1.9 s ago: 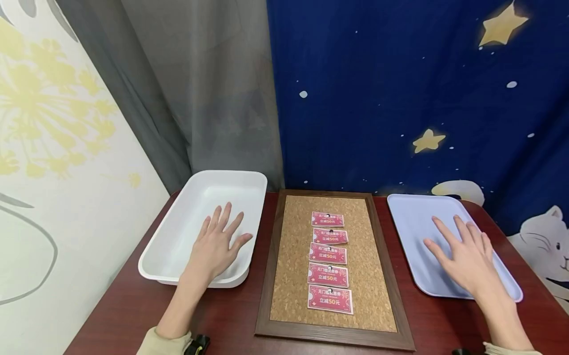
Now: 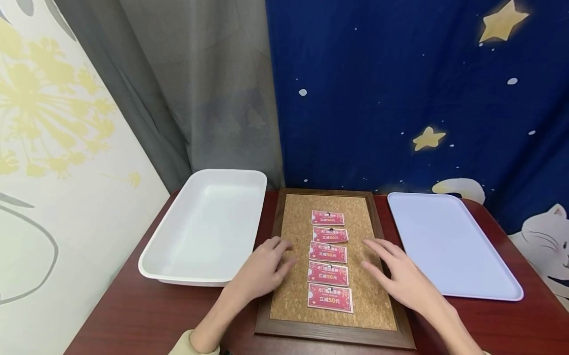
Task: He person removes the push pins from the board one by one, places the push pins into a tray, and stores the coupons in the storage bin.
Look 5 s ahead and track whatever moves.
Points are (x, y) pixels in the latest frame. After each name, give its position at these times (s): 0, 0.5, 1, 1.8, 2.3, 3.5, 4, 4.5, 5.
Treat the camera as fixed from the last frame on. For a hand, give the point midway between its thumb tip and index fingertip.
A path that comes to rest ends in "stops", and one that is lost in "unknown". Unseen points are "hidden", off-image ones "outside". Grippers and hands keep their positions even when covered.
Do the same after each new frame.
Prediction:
pink coupon: (330, 298) (330, 298) (330, 298) (331, 297) (330, 297) (330, 298) (326, 292) (311, 270) (282, 238)
metal push pin: (330, 289) (330, 289) (330, 289) (331, 287) (331, 288) (332, 289) (345, 271) (368, 251) (392, 239)
left hand: (290, 256) (303, 280) (309, 289) (308, 288) (307, 290) (306, 289) (303, 282) (288, 264) (258, 240)
right hand: (358, 253) (338, 274) (328, 289) (326, 290) (328, 290) (329, 291) (344, 274) (364, 254) (389, 240)

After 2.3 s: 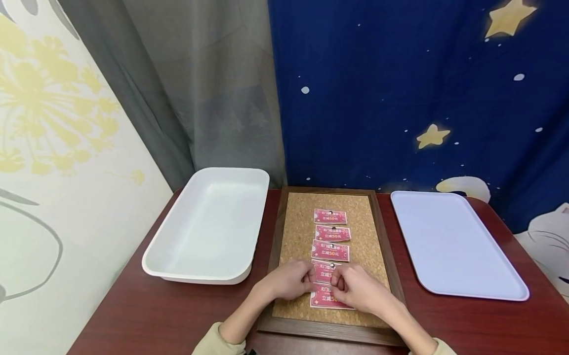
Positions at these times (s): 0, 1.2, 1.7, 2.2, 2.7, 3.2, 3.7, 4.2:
pink coupon: (332, 296) (332, 297) (328, 291) (314, 269) (284, 237) (248, 220) (229, 222) (214, 230)
metal push pin: (333, 287) (334, 288) (347, 270) (371, 250) (395, 238) (421, 234) (439, 237) (457, 245)
left hand: (309, 289) (308, 288) (305, 281) (290, 262) (260, 239) (224, 226) (207, 227) (193, 235)
right hand: (330, 289) (331, 290) (346, 273) (367, 253) (392, 240) (417, 235) (438, 238) (456, 244)

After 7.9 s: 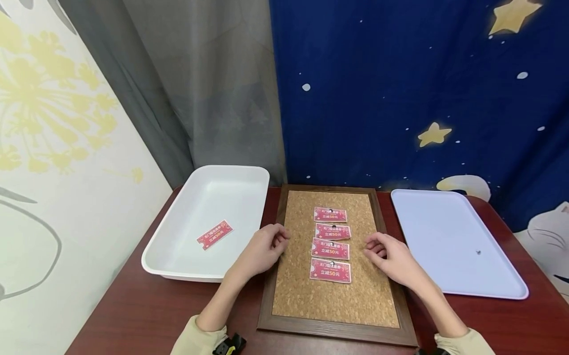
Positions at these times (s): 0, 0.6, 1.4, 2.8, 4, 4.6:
pink coupon: (331, 270) (331, 270) (329, 271) (329, 271) (315, 257) (290, 238)
metal push pin: (333, 262) (333, 262) (334, 263) (333, 263) (356, 242) (381, 241)
left hand: (282, 241) (305, 259) (309, 264) (306, 265) (293, 252) (267, 238)
right hand: (361, 247) (331, 259) (329, 266) (331, 265) (353, 246) (379, 243)

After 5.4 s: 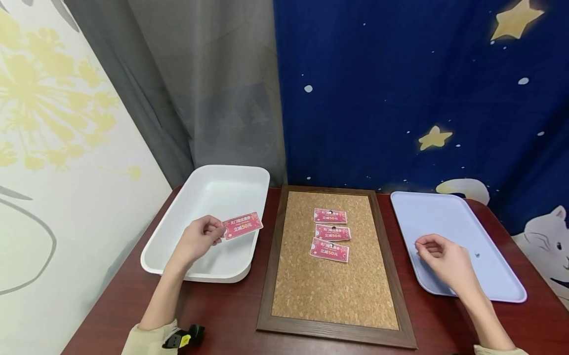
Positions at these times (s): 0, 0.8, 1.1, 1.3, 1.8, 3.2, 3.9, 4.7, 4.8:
pink coupon: (242, 226) (220, 231) (221, 234) stops
metal push pin: (417, 245) (464, 255) (468, 256) (468, 258) (469, 259) hidden hidden (470, 259) (470, 259)
left hand: (218, 230) (197, 235) (197, 238) (196, 241) (194, 242) (204, 225) (235, 229) (276, 229) (280, 228)
right hand: (413, 246) (464, 253) (469, 255) (470, 257) (472, 259) (454, 249) (426, 241) (388, 234) (383, 233)

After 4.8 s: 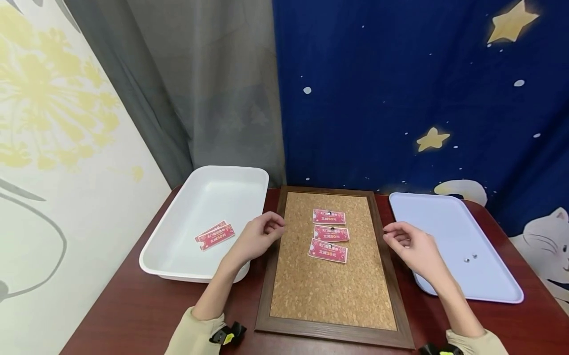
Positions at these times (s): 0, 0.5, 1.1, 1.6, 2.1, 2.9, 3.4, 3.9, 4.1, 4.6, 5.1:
pink coupon: (328, 251) (328, 251) (328, 251) (328, 251) (328, 252) (327, 251) (327, 250) (325, 247) (322, 243) (313, 231) (299, 224)
metal push pin: (330, 246) (330, 246) (330, 246) (330, 246) (330, 246) (331, 246) (331, 245) (339, 236) (342, 232) (357, 226) (378, 228)
left hand: (279, 229) (296, 228) (307, 232) (307, 239) (307, 242) (307, 246) (307, 246) (304, 242) (302, 238) (290, 229) (276, 223)
right hand: (381, 234) (357, 229) (331, 235) (328, 246) (328, 248) (328, 247) (329, 247) (334, 238) (339, 236) (354, 229) (376, 230)

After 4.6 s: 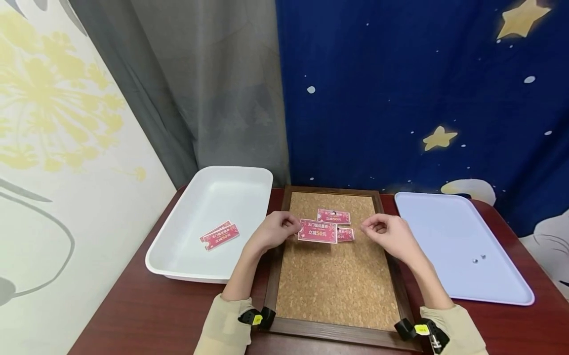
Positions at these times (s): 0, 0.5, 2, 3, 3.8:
pink coupon: (317, 232) (304, 224) (237, 226) (228, 235) (227, 237)
metal push pin: (362, 227) (384, 229) (473, 246) (475, 259) (477, 259)
left hand: (295, 229) (280, 224) (214, 230) (206, 239) (202, 240)
right hand: (359, 229) (382, 230) (473, 248) (480, 259) (480, 258)

